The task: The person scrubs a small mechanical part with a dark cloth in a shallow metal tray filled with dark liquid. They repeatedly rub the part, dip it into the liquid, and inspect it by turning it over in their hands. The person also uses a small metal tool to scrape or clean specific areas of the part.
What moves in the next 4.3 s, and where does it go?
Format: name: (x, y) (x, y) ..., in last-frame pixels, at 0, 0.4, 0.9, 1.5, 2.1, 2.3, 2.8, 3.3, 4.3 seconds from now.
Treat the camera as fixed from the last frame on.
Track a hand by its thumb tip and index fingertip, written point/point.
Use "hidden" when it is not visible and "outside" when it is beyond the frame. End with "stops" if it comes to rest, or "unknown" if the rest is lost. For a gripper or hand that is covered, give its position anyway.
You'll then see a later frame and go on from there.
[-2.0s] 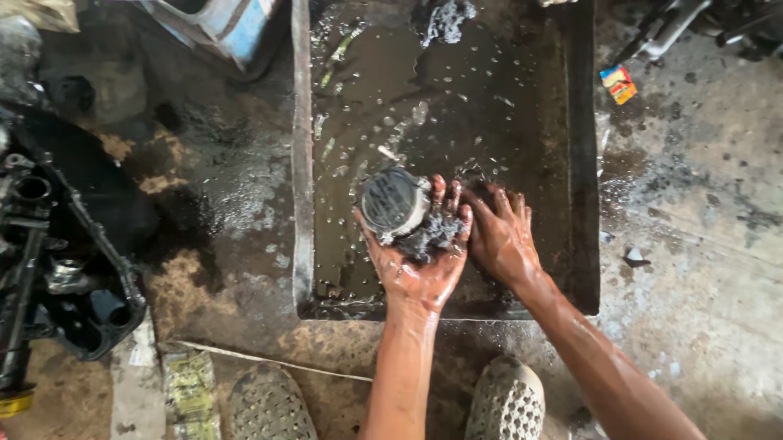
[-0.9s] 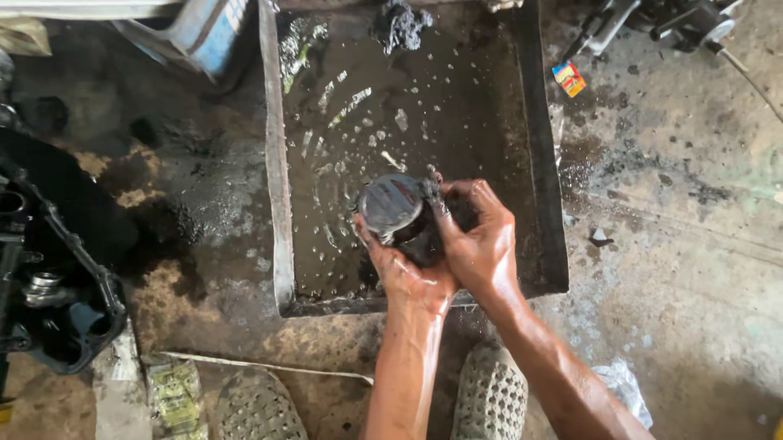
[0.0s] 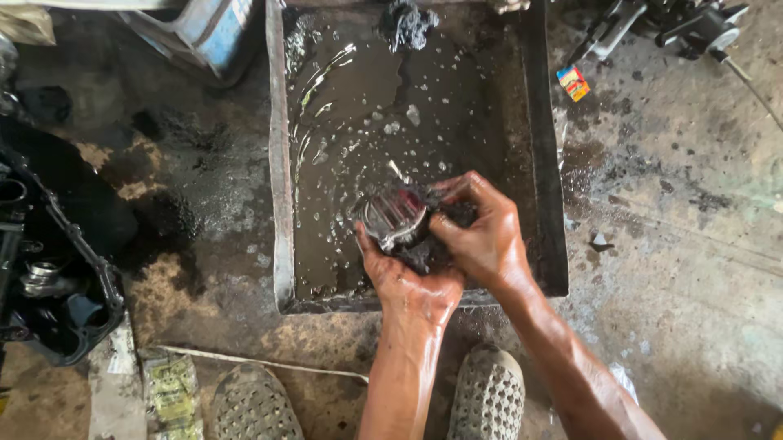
round metal pump part: (394, 215) (390, 205) (372, 199) (375, 223) (389, 208) (389, 207) (412, 220) (427, 226) (386, 221)
dark scrubbing cloth: (438, 232) (443, 227) (461, 160) (433, 161) (420, 231) (428, 221) (442, 198) (459, 192) (481, 213)
left hand: (359, 223)/(403, 196) (357, 208)/(405, 186) (336, 204)/(402, 176) (320, 228)/(393, 193) (376, 210)/(403, 206) (382, 209)/(395, 206) (397, 215)/(417, 214) (407, 211)/(428, 213) (377, 218)/(348, 228)
right hand: (436, 217)/(446, 204) (449, 222)/(443, 195) (463, 167)/(459, 147) (435, 207)/(426, 164) (409, 249)/(405, 206) (410, 221)/(431, 201) (425, 213)/(427, 172) (436, 200)/(434, 196) (481, 189)/(466, 199)

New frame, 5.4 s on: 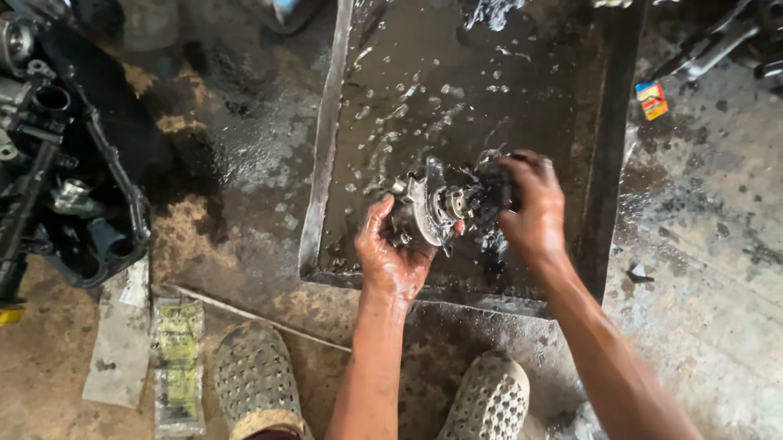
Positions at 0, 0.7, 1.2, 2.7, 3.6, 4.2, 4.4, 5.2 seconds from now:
round metal pump part: (428, 205) (438, 229) (405, 210) (434, 228) (451, 228) (458, 237) (460, 232) (471, 229)
dark scrubbing cloth: (494, 189) (475, 225) (568, 147) (549, 157) stops
flat metal scraper blade: hidden hidden hidden (550, 233) (478, 221) (520, 221) (517, 228) (521, 237)
left hand: (385, 199)/(412, 186) (423, 216)/(436, 205) (366, 189)/(381, 185) (391, 222)/(413, 199) (417, 206)/(442, 197) (418, 205)/(457, 203) (423, 213)/(457, 203) (437, 212)/(459, 199)
right hand: (507, 205)/(497, 160) (455, 250)/(447, 201) (572, 133)/(590, 103) (548, 230)/(544, 228) (476, 224)/(484, 217) (514, 225)/(520, 217) (509, 243)/(512, 233) (509, 250)/(512, 245)

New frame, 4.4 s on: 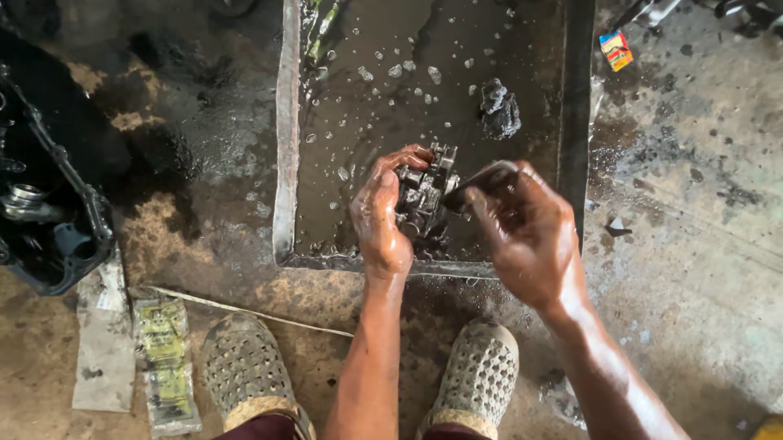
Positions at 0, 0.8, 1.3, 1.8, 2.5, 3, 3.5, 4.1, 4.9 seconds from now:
round metal pump part: (425, 193) (435, 191) (440, 193) (448, 196) (449, 190) (449, 193) (450, 193) (439, 191) (452, 180)
flat metal scraper blade: (480, 185) (482, 191) (460, 208) (472, 195) (475, 191) (473, 187) (494, 187) (473, 214) (486, 199)
left hand: (385, 177)/(420, 165) (400, 176)/(422, 162) (413, 185)/(429, 169) (427, 187)/(444, 173) (421, 182)/(437, 163) (430, 188)/(443, 166) (414, 184)/(442, 166) (395, 184)/(435, 166) (398, 160)/(435, 159)
right hand: (473, 200)/(476, 191) (472, 205)/(475, 201) (458, 223)/(457, 216) (468, 219)/(473, 204) (465, 214)/(469, 202) (468, 202)/(461, 191) (481, 208)/(477, 205) (475, 225)/(466, 217) (483, 207)/(472, 197)

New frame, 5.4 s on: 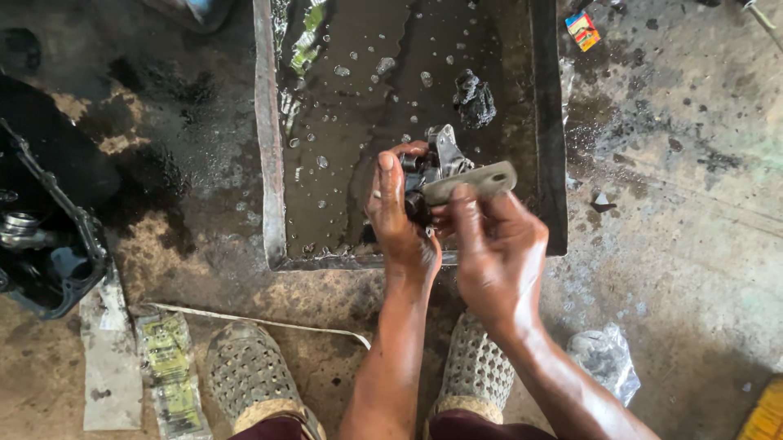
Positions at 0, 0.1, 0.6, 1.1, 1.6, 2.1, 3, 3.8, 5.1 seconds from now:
round metal pump part: (432, 171) (431, 171) (426, 170) (427, 189) (420, 192) (421, 186) (427, 169) (434, 163) (451, 183)
flat metal scraper blade: (469, 183) (460, 187) (463, 167) (450, 174) (444, 172) (454, 168) (473, 173) (460, 169) (519, 119)
left hand: (381, 161)/(412, 156) (383, 165)/(414, 157) (394, 167)/(418, 149) (405, 180)/(431, 160) (380, 167)/(426, 161) (373, 162)/(425, 162) (362, 145)/(405, 141) (392, 150)/(424, 146) (361, 141)/(423, 143)
right hand: (455, 195)/(443, 197) (452, 201)/(441, 200) (455, 187)/(450, 185) (447, 187)/(446, 171) (447, 192)/(447, 191) (447, 194)/(444, 181) (462, 187)/(449, 183) (458, 178)/(448, 177) (506, 135)/(530, 104)

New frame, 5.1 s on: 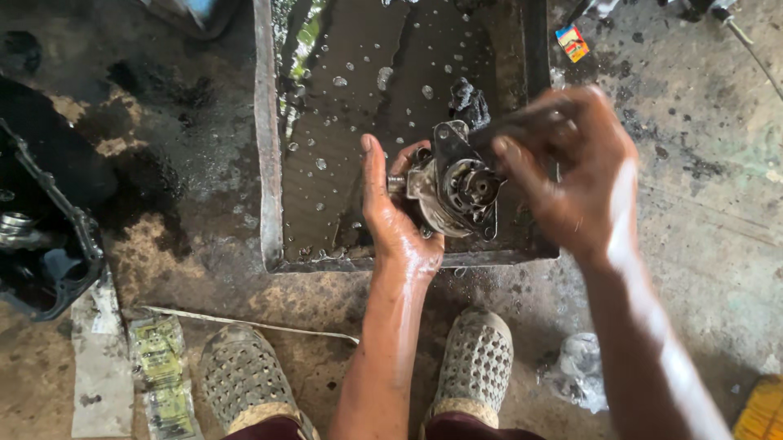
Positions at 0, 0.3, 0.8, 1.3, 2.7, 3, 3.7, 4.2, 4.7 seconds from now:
round metal pump part: (450, 187) (451, 202) (448, 204) (448, 209) (465, 222) (460, 220) (457, 235) (460, 237) (452, 199)
flat metal scraper blade: (516, 125) (480, 144) (490, 123) (492, 146) (490, 147) (489, 151) (463, 179) (458, 188) (536, 135)
left hand: (363, 145)/(423, 149) (383, 142)/(420, 149) (391, 147)/(433, 154) (396, 149)/(438, 159) (413, 147)/(442, 150) (411, 142)/(445, 149) (408, 163)/(435, 165) (415, 165)/(430, 175) (372, 124)/(391, 120)
right hand: (504, 140)/(527, 111) (485, 143)/(488, 141) (489, 137)/(491, 138) (490, 156)/(494, 150) (486, 165)/(484, 147) (482, 170)/(482, 154) (459, 201)/(458, 179) (457, 213)/(452, 191) (519, 160)/(527, 158)

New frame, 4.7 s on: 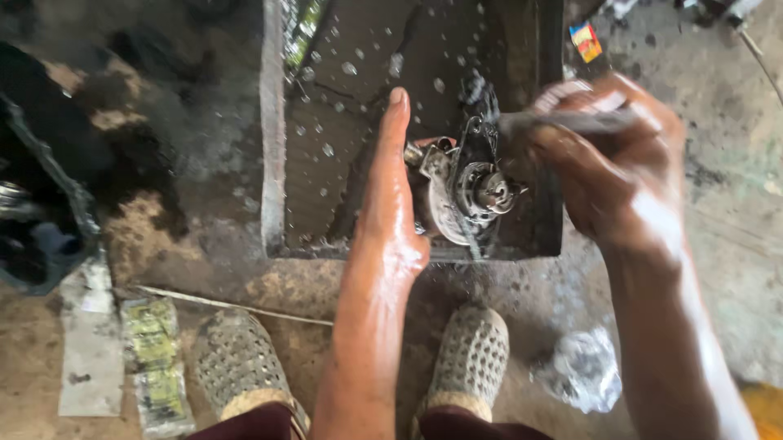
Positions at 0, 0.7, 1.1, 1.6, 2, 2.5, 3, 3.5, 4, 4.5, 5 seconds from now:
round metal pump part: (465, 187) (475, 166) (473, 167) (476, 154) (469, 148) (476, 146) (466, 164) (479, 161) (458, 167) (465, 163) (470, 164)
flat metal scraper blade: (565, 121) (471, 219) (476, 235) (479, 207) (464, 190) (462, 149) (476, 221) (464, 193) (473, 220) (478, 226) (466, 211)
left hand: (391, 105)/(405, 104) (373, 102)/(452, 128) (366, 108)/(441, 121) (363, 104)/(438, 112) (367, 118)/(421, 97) (391, 135)/(446, 136) (358, 95)/(448, 119) (378, 94)/(458, 138) (359, 104)/(434, 97) (364, 95)/(439, 101) (373, 104)/(454, 133)
right hand: (546, 146)/(554, 145) (500, 239)/(489, 230) (507, 252)/(495, 241) (505, 227)/(502, 220) (493, 212)/(482, 195) (492, 201)/(483, 168) (507, 235)/(496, 230) (505, 221)/(491, 211) (517, 236)/(489, 225) (517, 237)/(501, 234) (505, 230)/(486, 226)

